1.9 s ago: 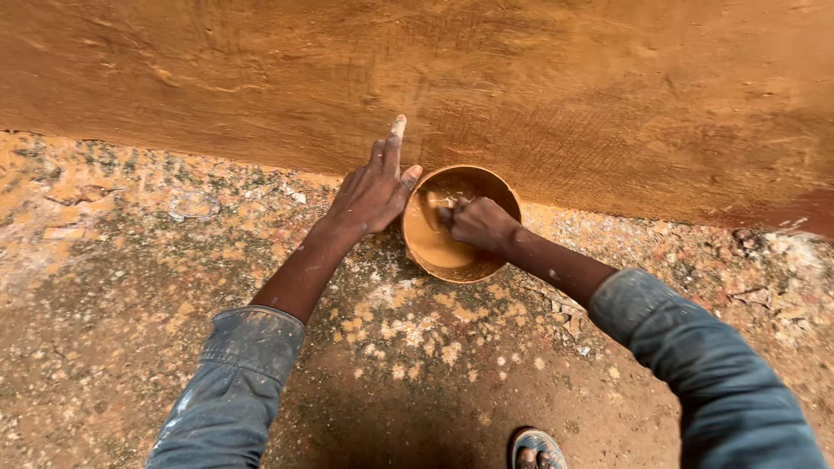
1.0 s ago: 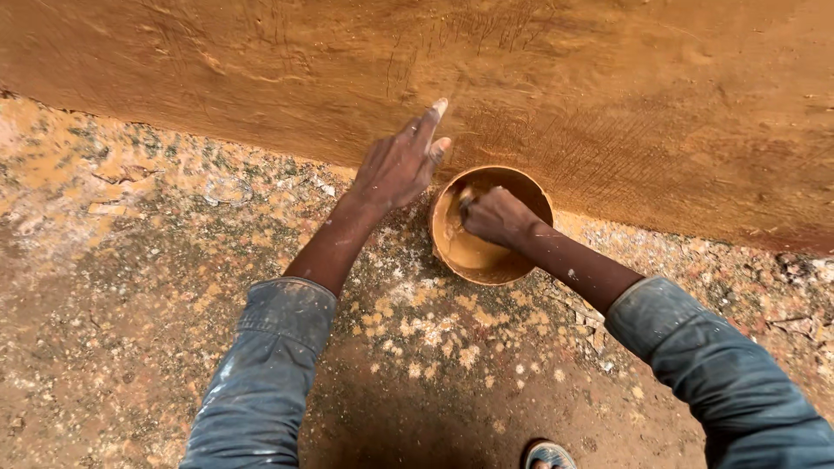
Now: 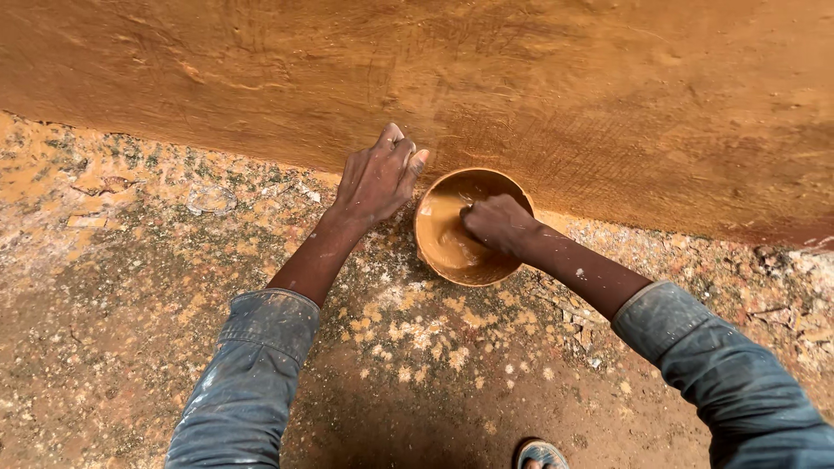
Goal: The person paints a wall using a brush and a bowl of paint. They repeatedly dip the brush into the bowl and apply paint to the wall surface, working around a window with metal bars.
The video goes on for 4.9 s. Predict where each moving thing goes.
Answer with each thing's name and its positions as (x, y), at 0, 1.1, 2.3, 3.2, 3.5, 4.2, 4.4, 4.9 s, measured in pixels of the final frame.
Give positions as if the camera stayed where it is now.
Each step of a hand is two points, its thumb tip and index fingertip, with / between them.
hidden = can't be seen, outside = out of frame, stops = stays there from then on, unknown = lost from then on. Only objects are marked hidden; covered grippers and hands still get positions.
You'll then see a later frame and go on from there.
paint-covered brush with orange handle: (465, 215) (469, 213) (470, 205) (467, 231) (461, 237) (504, 260) (495, 265) (532, 269)
left hand: (423, 156)/(408, 152) (437, 171)/(413, 162) (454, 186)/(433, 159) (436, 199)/(413, 150) (441, 197)/(413, 143) (453, 195)/(441, 135) (451, 195)/(440, 136) (456, 204)/(432, 128)
right hand: (479, 221)/(487, 224) (476, 214)/(486, 213) (478, 214)/(480, 213) (480, 243)/(485, 244) (461, 243)/(472, 247) (529, 300)/(543, 299) (519, 284)/(531, 292) (551, 287)/(576, 299)

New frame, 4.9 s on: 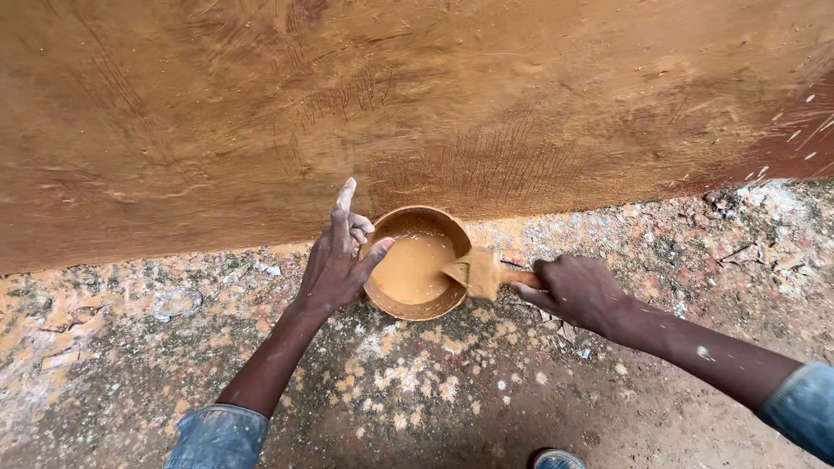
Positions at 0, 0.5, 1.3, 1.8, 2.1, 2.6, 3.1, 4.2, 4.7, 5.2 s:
paint-covered brush with orange handle: (495, 275) (528, 240) (671, 178) (440, 206) (552, 187) (586, 205) (503, 225) (542, 221) (483, 215) (512, 202)
left hand: (390, 241)/(345, 181) (395, 221)/(347, 162) (434, 187)/(413, 158) (439, 187)/(408, 138) (456, 211)/(432, 153) (464, 204)/(442, 163) (487, 216)/(471, 185) (490, 229)/(477, 195) (466, 217)/(444, 183) (462, 222)/(441, 187)
right hand: (516, 288)/(547, 291) (548, 250)/(570, 273) (671, 185)/(650, 198) (466, 207)/(473, 231) (568, 194)/(558, 218) (595, 211)/(577, 232) (522, 228)/(515, 245) (546, 236)/(545, 248) (496, 236)/(490, 242) (524, 216)/(525, 234)

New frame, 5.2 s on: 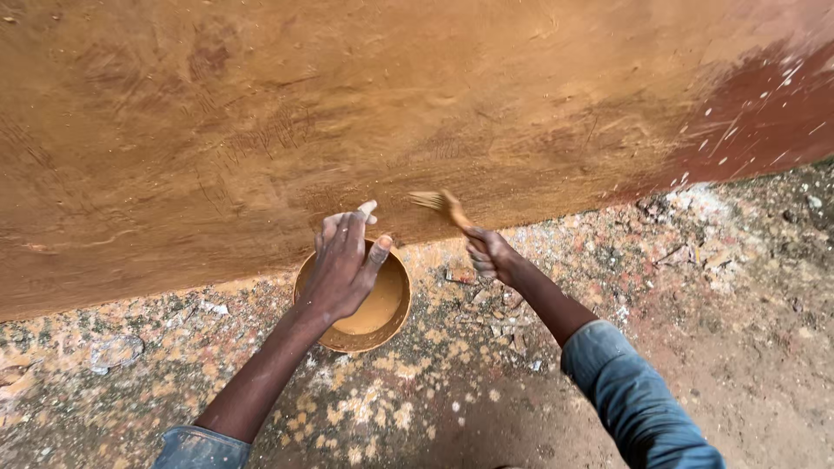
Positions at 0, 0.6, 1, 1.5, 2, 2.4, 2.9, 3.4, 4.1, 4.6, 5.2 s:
paint-covered brush with orange handle: (457, 215) (541, 204) (430, 253) (630, 209) (416, 218) (406, 265) (379, 278) (369, 209) (583, 144) (418, 182) (524, 154)
left hand: (387, 244)/(371, 209) (440, 240)/(426, 240) (416, 239)/(406, 242) (451, 253)/(438, 252) (364, 200)/(344, 197) (305, 236)/(291, 240) (324, 256)/(306, 242) (279, 224)/(272, 222) (250, 201)/(260, 209) (258, 193)/(264, 194) (235, 201)/(250, 203)
right hand: (471, 229)/(473, 246) (536, 216)/(529, 228) (462, 263)/(464, 279) (592, 212)/(579, 229) (439, 240)/(446, 256) (429, 268)/(469, 273) (379, 303)/(385, 300) (399, 202)/(408, 214) (593, 163)/(586, 173) (428, 202)/(427, 212) (542, 172)/(528, 167)

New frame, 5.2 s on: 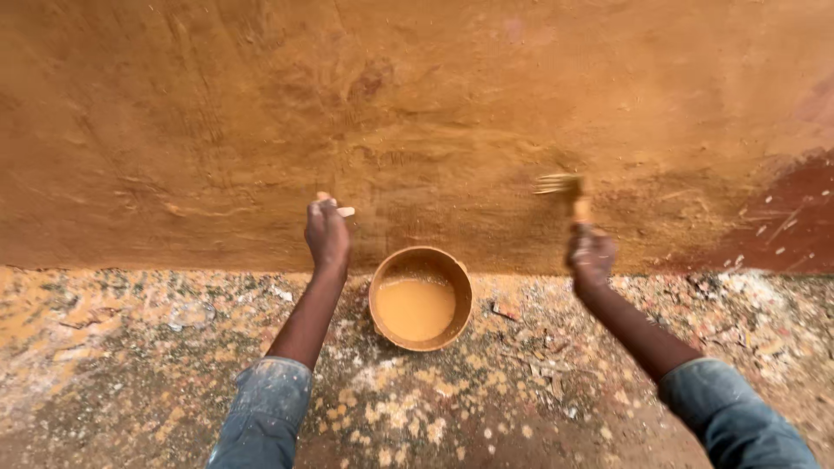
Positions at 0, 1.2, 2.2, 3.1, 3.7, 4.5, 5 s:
paint-covered brush with orange handle: (579, 203) (417, 284) (429, 268) (423, 230) (448, 206) (564, 201) (405, 227)
left hand: (325, 200)/(334, 204) (376, 236)/(366, 241) (342, 216)/(350, 225) (329, 216)/(342, 222) (321, 204)/(352, 213) (347, 187)/(374, 197) (330, 178)/(350, 178)
right hand: (594, 223)/(580, 216) (437, 294)/(447, 298) (450, 264)/(451, 270) (467, 223)/(454, 228) (474, 217)/(467, 224) (568, 226)/(565, 225) (429, 246)/(425, 243)

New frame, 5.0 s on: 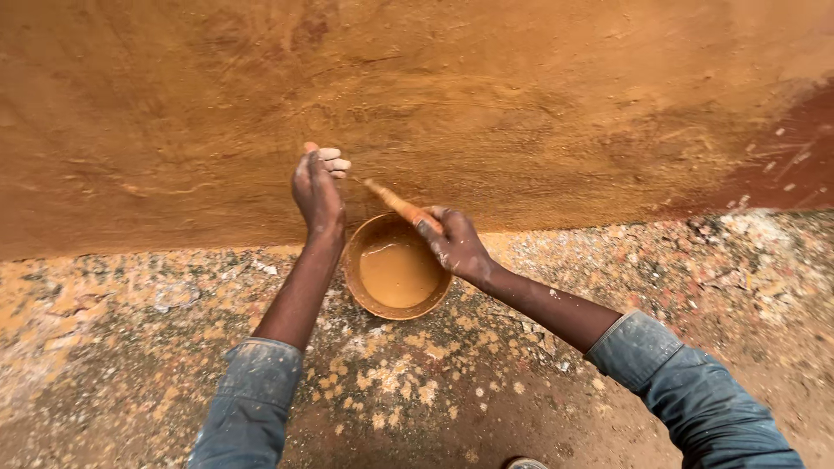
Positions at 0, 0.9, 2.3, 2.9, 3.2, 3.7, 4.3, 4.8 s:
paint-covered brush with orange handle: (397, 205) (563, 168) (564, 252) (435, 160) (435, 192) (405, 277) (431, 251) (465, 185)
left hand: (312, 154)/(334, 153) (326, 160)/(349, 164) (313, 176)/(330, 176) (264, 175)/(286, 177) (274, 176)/(284, 178) (377, 268)/(363, 206) (360, 223)/(347, 208) (354, 204)/(346, 198)
right hand: (424, 223)/(419, 220) (565, 192)/(559, 188) (560, 260)/(554, 268) (463, 188)/(444, 195) (469, 202)/(473, 226) (423, 291)/(434, 286) (458, 243)/(466, 263) (509, 191)/(492, 204)

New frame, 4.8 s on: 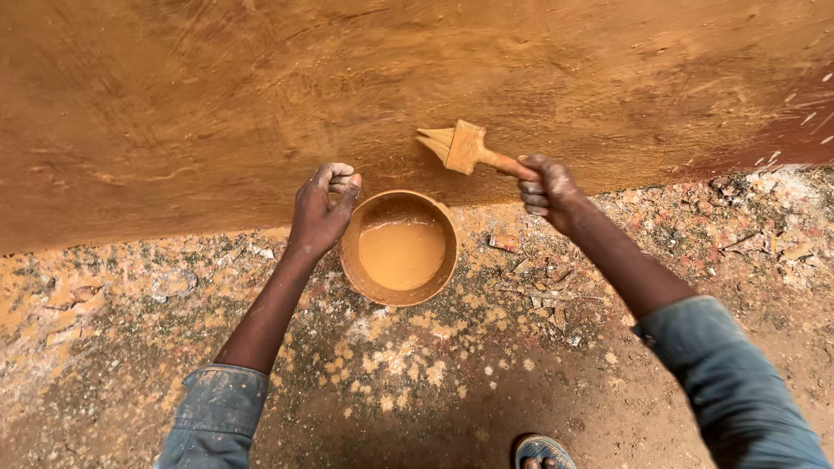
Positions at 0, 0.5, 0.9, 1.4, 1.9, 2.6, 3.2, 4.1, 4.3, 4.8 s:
paint-covered brush with orange handle: (478, 152) (518, 203) (606, 233) (447, 208) (630, 182) (446, 165) (445, 247) (409, 283) (410, 271) (380, 151)
left hand: (359, 179)/(350, 173) (368, 176)/(365, 175) (430, 158)/(424, 155) (456, 144)/(447, 139) (444, 130)/(441, 132) (367, 89)/(367, 101) (384, 154)/(383, 96) (329, 196)/(320, 160) (299, 162)/(287, 133) (245, 97)/(233, 85)
right hand: (527, 157)/(508, 172) (543, 218)/(537, 219) (602, 246)/(600, 256) (474, 230)/(469, 225) (615, 220)/(609, 220) (475, 198)/(458, 197) (476, 259)/(456, 254) (408, 283)/(410, 274) (405, 273)/(422, 264) (409, 164)/(415, 148)

